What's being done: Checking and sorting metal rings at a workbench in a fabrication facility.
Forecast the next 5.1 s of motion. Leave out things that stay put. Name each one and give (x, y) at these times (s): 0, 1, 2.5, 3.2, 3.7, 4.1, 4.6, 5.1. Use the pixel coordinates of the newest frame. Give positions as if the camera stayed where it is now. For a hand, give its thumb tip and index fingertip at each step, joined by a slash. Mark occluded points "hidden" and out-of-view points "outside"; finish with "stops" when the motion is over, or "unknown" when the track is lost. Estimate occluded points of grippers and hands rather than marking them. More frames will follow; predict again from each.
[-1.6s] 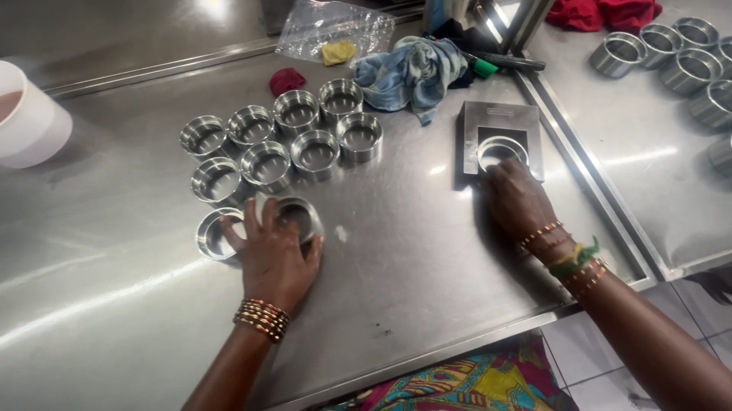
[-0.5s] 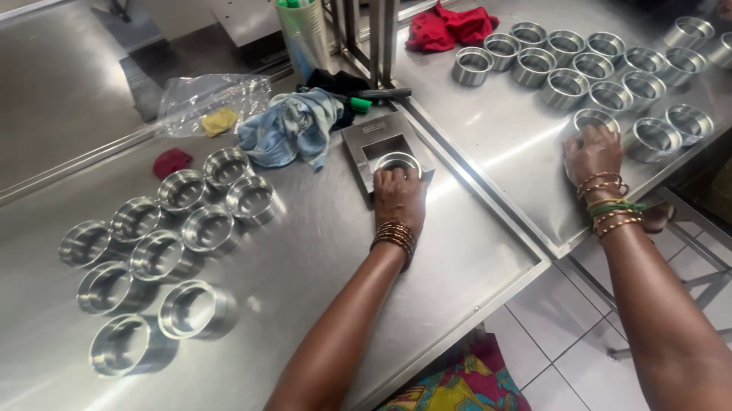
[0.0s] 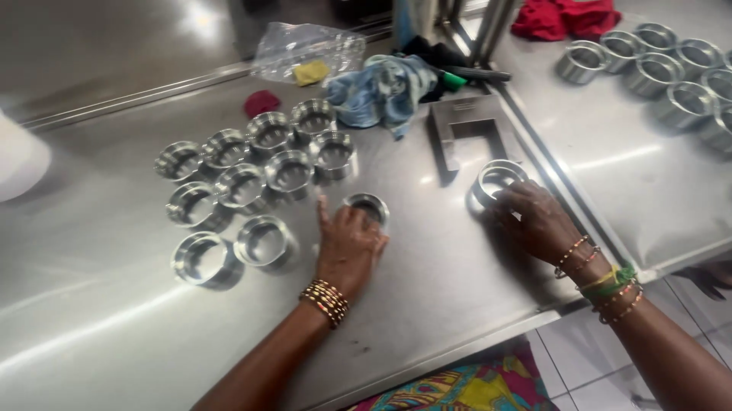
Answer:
steel ring: (365, 213) (327, 191) stops
steel ring: (501, 184) (486, 153) (371, 169) stops
steel ring: (686, 104) (692, 92) (505, 125) (476, 207) (226, 314) (235, 304) (248, 288) (248, 288)
steel ring: outside outside outside (626, 162) (489, 153) (491, 129) (500, 130) (415, 237)
steel ring: (653, 74) (653, 74) (653, 74) (653, 74) (653, 74) (653, 74) (683, 55) (544, 172)
left hand: (389, 241)/(379, 230) (509, 185)/(491, 172) (516, 176)/(499, 135) (493, 236)/(478, 221) (272, 314)/(246, 309) (300, 263)/(271, 257) (538, 164)/(518, 127) (440, 266)/(431, 254)
right hand: (494, 211)/(496, 208) (638, 116)/(672, 79) (564, 134)/(570, 113) (615, 188)/(619, 184) (475, 179)/(480, 178) (486, 151)/(489, 141) (638, 81)/(665, 52) (547, 200)/(541, 190)

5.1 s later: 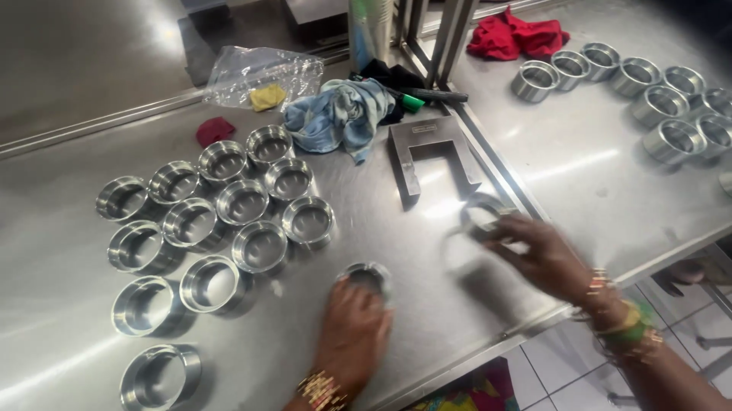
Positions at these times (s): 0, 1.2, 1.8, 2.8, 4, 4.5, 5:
steel ring: (144, 306) (144, 306) (144, 306) (144, 306) (173, 296) (170, 285) (171, 290)
steel ring: (156, 378) (156, 378) (156, 378) (156, 378) (161, 367) (157, 355) hidden
steel ring: (364, 284) (256, 336) (256, 336) (258, 327) (243, 323) (235, 324) (235, 332)
steel ring: (486, 217) (459, 180) (325, 282) (309, 299) (294, 310) (290, 308) (293, 316)
steel ring: (535, 80) (552, 86) (457, 203) (453, 164) (343, 266) (338, 265) (336, 271)
left hand: (390, 315)/(381, 301) (482, 206)/(461, 195) (352, 311)/(334, 276) (336, 319)/(312, 312) (268, 355)/(179, 305) (261, 357)/(181, 297) (262, 329)/(196, 298)
right hand: (490, 244)/(485, 234) (531, 106)/(540, 92) (457, 231)/(452, 225) (430, 197)/(448, 191) (308, 342)/(324, 269) (316, 334)/(320, 270) (573, 145)/(602, 115)

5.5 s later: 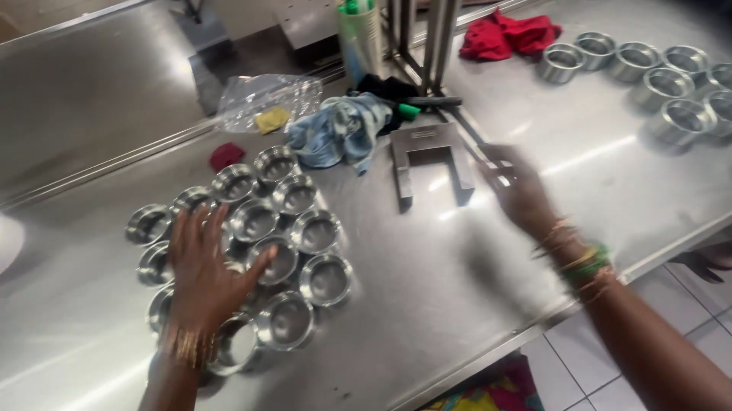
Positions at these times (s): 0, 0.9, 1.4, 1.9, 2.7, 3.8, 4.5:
steel ring: (192, 204) (185, 213) (176, 209) (171, 213) (174, 211) hidden (189, 201)
steel ring: (234, 184) (225, 188) (213, 186) (205, 191) (206, 199) (232, 187) (232, 187)
steel ring: (276, 164) (274, 166) (266, 159) (257, 173) stops
steel ring: (253, 220) (257, 225) (244, 221) (234, 224) (234, 232) (248, 222) (248, 222)
steel ring: (294, 195) (304, 197) (296, 189) (279, 205) stops
steel ring: (227, 291) (227, 291) (227, 291) (227, 291) (207, 296) hidden (231, 275)
steel ring: (681, 121) hidden hidden hidden hidden (703, 104) (464, 193)
left hand: (272, 254)/(220, 208) (272, 225)/(254, 186) (262, 221)/(248, 183) (255, 220)/(240, 190) (249, 213)/(239, 199) (217, 238)/(228, 221) (395, 199)/(381, 190)
right hand: (482, 173)/(486, 151) (295, 152)/(288, 146) (289, 146)/(279, 141) (250, 205)/(261, 162) (220, 387)/(214, 305) (615, 112)/(656, 79) (461, 227)/(453, 223)

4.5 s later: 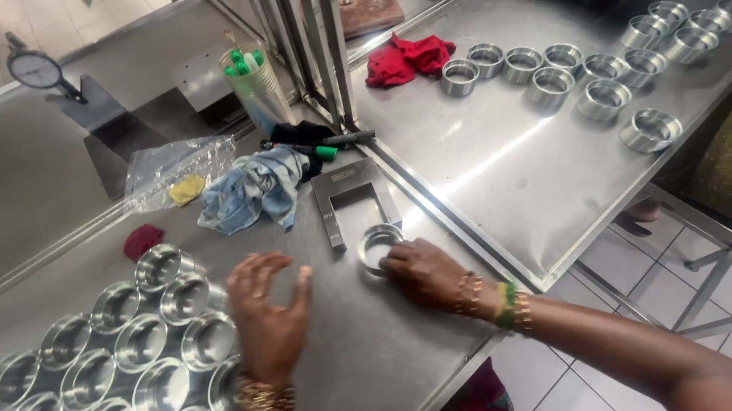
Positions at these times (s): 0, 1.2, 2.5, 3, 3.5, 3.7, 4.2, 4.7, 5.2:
steel ring: (381, 248) (361, 263) (205, 242) stops
steel ring: (460, 76) (455, 210) (344, 273) (248, 254) (254, 245) stops
steel ring: (485, 60) (485, 60) (479, 96) (375, 243) (370, 215) (377, 244) (267, 290) (257, 294) (257, 294)
steel ring: (551, 87) (551, 87) (551, 87) (551, 87) (551, 87) (565, 75) (410, 244) (373, 211) (369, 205)
left hand: (306, 274)/(291, 265) (383, 279)/(382, 277) (366, 308)/(362, 290) (284, 269)/(263, 249) (402, 246)/(385, 231) (396, 276)/(390, 266) (298, 303)/(285, 298) (363, 243)/(358, 225) (392, 239)/(375, 211)
right hand: (393, 273)/(384, 271) (470, 232)/(465, 222) (469, 115)/(476, 110) (387, 266)/(376, 265) (459, 125)/(463, 109) (535, 85)/(550, 81) (421, 273)/(415, 265) (386, 240)/(371, 232) (506, 78)/(519, 49)

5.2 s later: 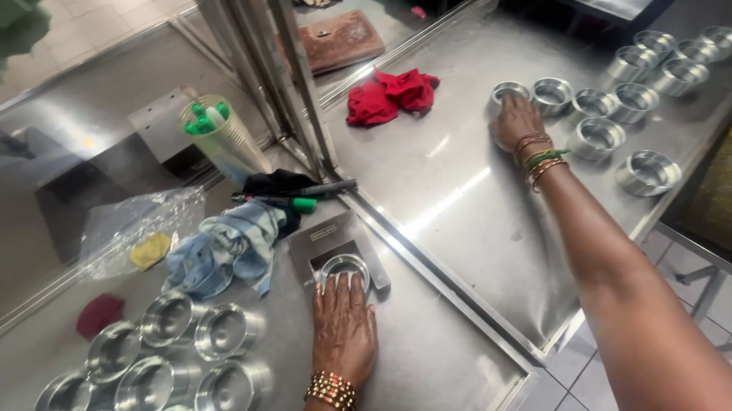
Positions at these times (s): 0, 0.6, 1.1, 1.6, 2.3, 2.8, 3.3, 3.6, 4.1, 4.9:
steel ring: (225, 388) (225, 388) (225, 388) (225, 388) (225, 388) (225, 388) (225, 388) (225, 388) (225, 388) outside
steel ring: (343, 274) (350, 316) (268, 335) (259, 340) stops
steel ring: (510, 97) (419, 283) (350, 280) (346, 291) outside (259, 403) (257, 395) (257, 395) (257, 395) (283, 406)
steel ring: (597, 138) (597, 138) (597, 138) (589, 149) (355, 319) (336, 274) (342, 314) (303, 375) (292, 399) outside
steel ring: (592, 105) (592, 105) (592, 105) (592, 105) (592, 105) (592, 105) (511, 204) (351, 364) (294, 318) (295, 386)
left hand: (370, 305)/(353, 272) (380, 332)/(367, 323) (324, 334)/(292, 311) (381, 310)/(364, 304) (305, 410)/(270, 390) (363, 291)/(341, 267) (374, 350)/(354, 318) (335, 396)/(323, 387) outside/(312, 407) outside/(237, 387)
right hand: (490, 121)/(502, 92) (434, 308)/(430, 298) (359, 310)/(353, 305) (547, 165)/(574, 149) (368, 341)/(366, 340) (371, 287)/(364, 283) (491, 209)/(494, 205) (387, 354)/(383, 343) (329, 311)/(333, 305) (305, 377)/(311, 343)

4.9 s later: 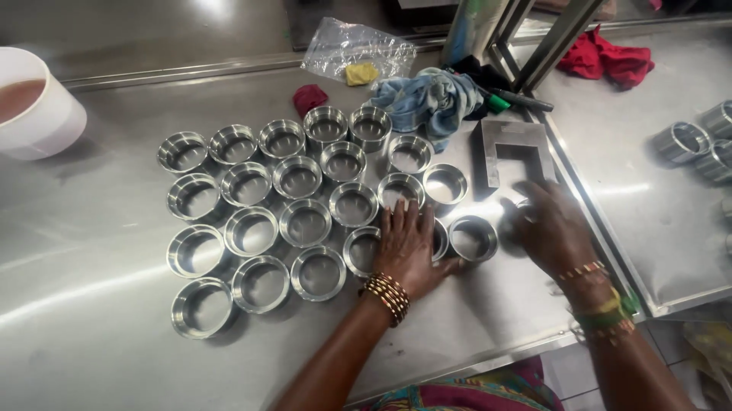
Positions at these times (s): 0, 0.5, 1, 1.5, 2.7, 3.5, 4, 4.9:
steel ring: (409, 154) (386, 156) (392, 151) stops
steel ring: (444, 184) (441, 188) (439, 192) (443, 191) (243, 315) (218, 345) (218, 345) hidden
steel ring: (426, 241) (425, 246) (422, 251) (426, 248) (434, 227) stops
steel ring: (472, 239) (472, 239) (472, 239) (470, 244) (299, 302) (298, 317) stops
steel ring: (526, 191) (527, 219) (527, 219) (527, 219) (527, 219) (452, 288) (358, 294) (363, 314)
left hand: (459, 262)/(428, 198) (434, 264)/(423, 215) (439, 270)/(424, 214) (442, 272)/(428, 214) (269, 324)/(235, 288) (318, 280)/(274, 247) (335, 271)/(301, 241) (481, 228)/(461, 200)
right hand: (494, 208)/(503, 188) (403, 160)/(400, 139) (437, 221)/(440, 182) (453, 234)/(439, 207) (265, 316)/(262, 295) (455, 320)/(446, 309) (371, 315)/(370, 300) (541, 237)/(534, 231)

